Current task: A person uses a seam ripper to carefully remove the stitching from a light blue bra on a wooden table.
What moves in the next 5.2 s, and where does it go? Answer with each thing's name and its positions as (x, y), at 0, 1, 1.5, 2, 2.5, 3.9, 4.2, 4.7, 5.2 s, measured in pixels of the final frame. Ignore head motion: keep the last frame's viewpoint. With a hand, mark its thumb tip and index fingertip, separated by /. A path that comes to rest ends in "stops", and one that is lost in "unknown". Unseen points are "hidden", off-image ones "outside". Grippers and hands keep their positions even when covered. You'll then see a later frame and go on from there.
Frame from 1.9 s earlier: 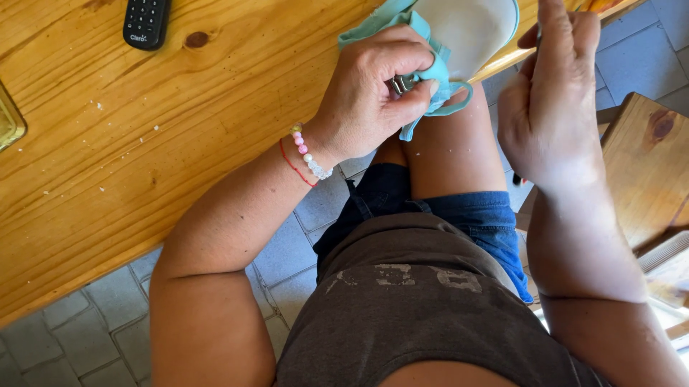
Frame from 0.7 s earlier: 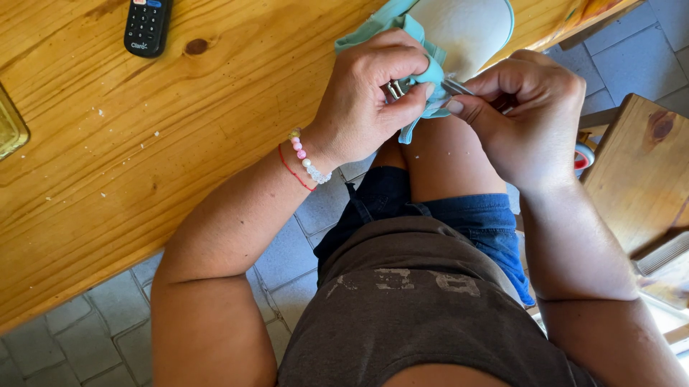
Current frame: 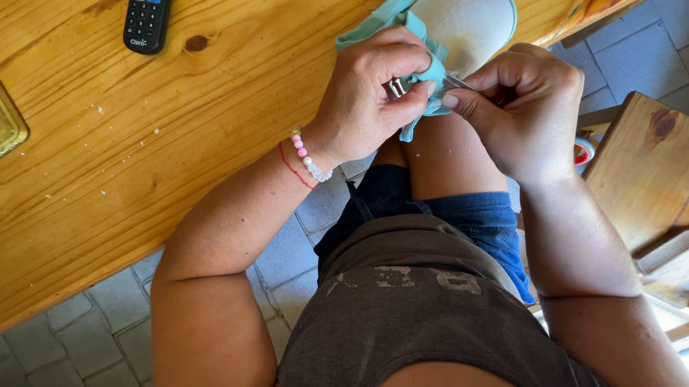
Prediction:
red and black scissors: (515, 116) (511, 115) (507, 113) (507, 123) (498, 105) (503, 105) (488, 108) (515, 96) (510, 65)
left hand: (426, 79)/(403, 90) (429, 82)/(400, 96) (435, 83)/(400, 100) (424, 81)/(397, 95) (432, 86)/(421, 97) (421, 87)/(415, 99) (440, 88)/(407, 97) (425, 86)/(408, 87) (431, 84)/(418, 97)
right hand: (437, 90)/(463, 97) (435, 91)/(460, 95) (439, 94)/(458, 94) (477, 78)/(484, 83) (460, 78)/(456, 92) (453, 75)/(454, 86) (443, 83)/(443, 88) (472, 74)/(467, 88) (497, 72)/(489, 25)

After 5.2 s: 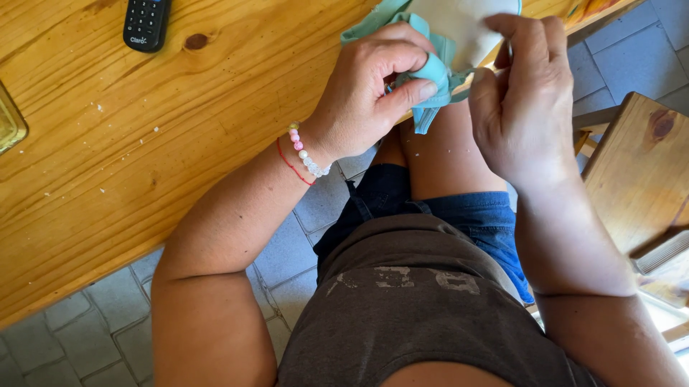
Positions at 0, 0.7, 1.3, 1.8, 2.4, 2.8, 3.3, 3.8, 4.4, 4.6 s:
red and black scissors: (510, 65) (555, 111) (583, 93) (587, 93) (587, 93) (518, 97) (509, 100) (577, 107) (582, 84) (587, 83)
left hand: (432, 84)/(419, 96) (435, 69)/(395, 88) (436, 70)/(397, 90) (438, 71)/(396, 92) (432, 72)/(394, 89) (432, 71)/(402, 90) (436, 74)/(403, 92) stops
right hand: (498, 72)/(490, 25) (463, 77)/(468, 82) (473, 81)/(466, 83) (472, 79)/(467, 79) (469, 77)/(463, 84) (481, 79)/(491, 51) (468, 73)/(465, 84) (520, 109)/outside (478, 68)/(470, 62) (478, 69)/(468, 61)

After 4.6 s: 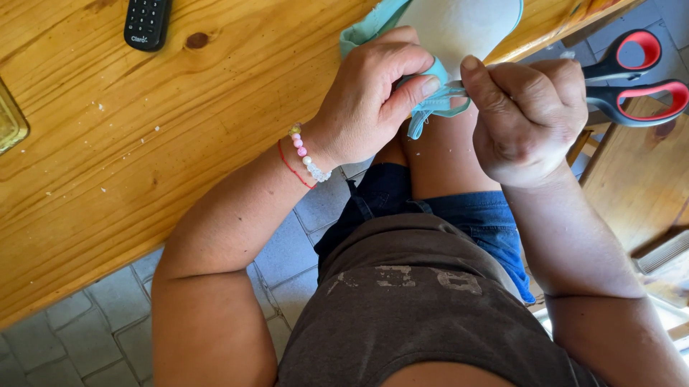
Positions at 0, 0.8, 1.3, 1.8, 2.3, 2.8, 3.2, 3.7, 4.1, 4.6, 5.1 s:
red and black scissors: (587, 84) (592, 83) (582, 79) (526, 121) (525, 117) (523, 116) (523, 115) (521, 116) (519, 117) (512, 117) (520, 117)
right hand: (478, 70)/(467, 61) (480, 71)/(468, 61) (457, 86)/(454, 77) (450, 91)/(458, 98) (442, 94)/(457, 101) (441, 93)/(457, 98) (441, 93)/(457, 98) (439, 95)/(458, 100) (439, 97)/(453, 90) (438, 101)/(454, 95) (448, 108)/(464, 92)

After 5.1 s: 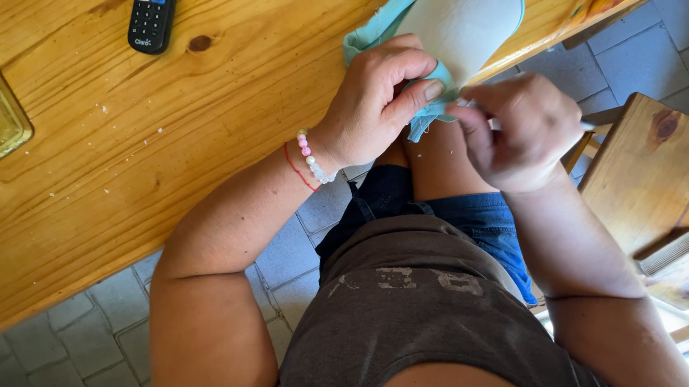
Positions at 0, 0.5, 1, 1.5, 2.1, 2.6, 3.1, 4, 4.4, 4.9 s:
red and black scissors: (522, 118) (506, 112) (550, 88) (518, 108) (529, 103) (528, 102) (527, 110) (532, 116) (531, 117) (532, 122)
left hand: (439, 80)/(400, 98) (442, 81)/(420, 95) (440, 80)/(413, 97) (440, 81)/(414, 96) (440, 79)/(414, 97) stops
right hand: (451, 110)/(467, 94) (459, 83)/(463, 90) (525, 67)/(513, 87) (459, 84)/(465, 86) (460, 85)/(469, 80) (465, 91)/(461, 92) (458, 83)/(466, 81) (550, 98)/outside (478, 100)/(470, 85) (451, 99)/(459, 102)

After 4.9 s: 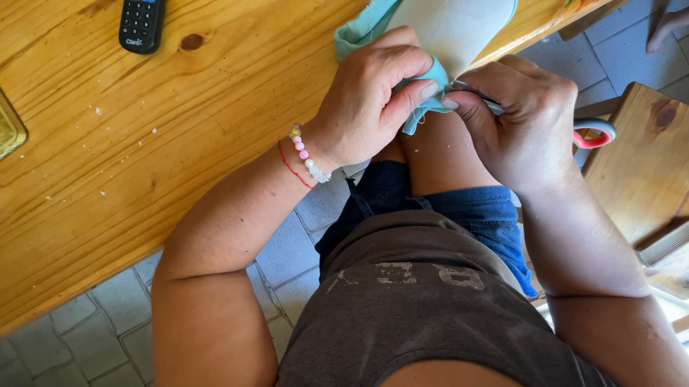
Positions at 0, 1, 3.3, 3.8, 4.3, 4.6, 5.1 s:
light blue bra: (439, 48) (438, 47) (429, 30) (380, 8) outside outside outside
red and black scissors: (527, 114) (522, 113) hidden hidden outside outside outside
left hand: (436, 77)/(403, 94) (433, 80)/(397, 98) (425, 61)/(393, 81) (395, 33)/(369, 51) outside/(280, 10) outside outside
right hand: (445, 92)/(453, 95) (442, 97)/(454, 80) unknown

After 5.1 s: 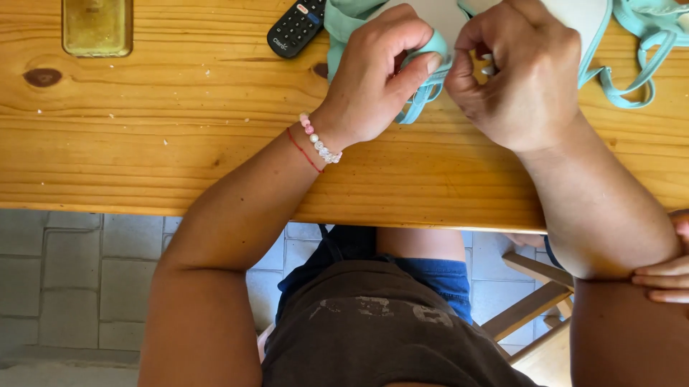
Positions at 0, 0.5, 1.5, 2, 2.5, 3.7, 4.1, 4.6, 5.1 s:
light blue bra: (458, 27) (446, 28) (446, 37) stops
red and black scissors: (490, 67) (548, 45) (537, 83) (537, 86) (539, 90) (537, 88) (531, 77) (524, 79) (518, 62)
left hand: (438, 54)/(406, 68) (424, 52)/(396, 69) (410, 71)/(399, 75) (422, 61)/(399, 79) (418, 69)/(401, 86) (427, 68)/(415, 85) (417, 78)/(411, 89) (431, 84)/(402, 98) (429, 73)/(399, 86)
right hand: (470, 54)/(471, 49) (504, 58)/outside (437, 63)/(455, 76) (432, 67)/(456, 80) (432, 67)/(458, 79) (439, 61)/(461, 70) (458, 62)/(446, 60) (459, 86)/(452, 82) (467, 52)/(465, 53)

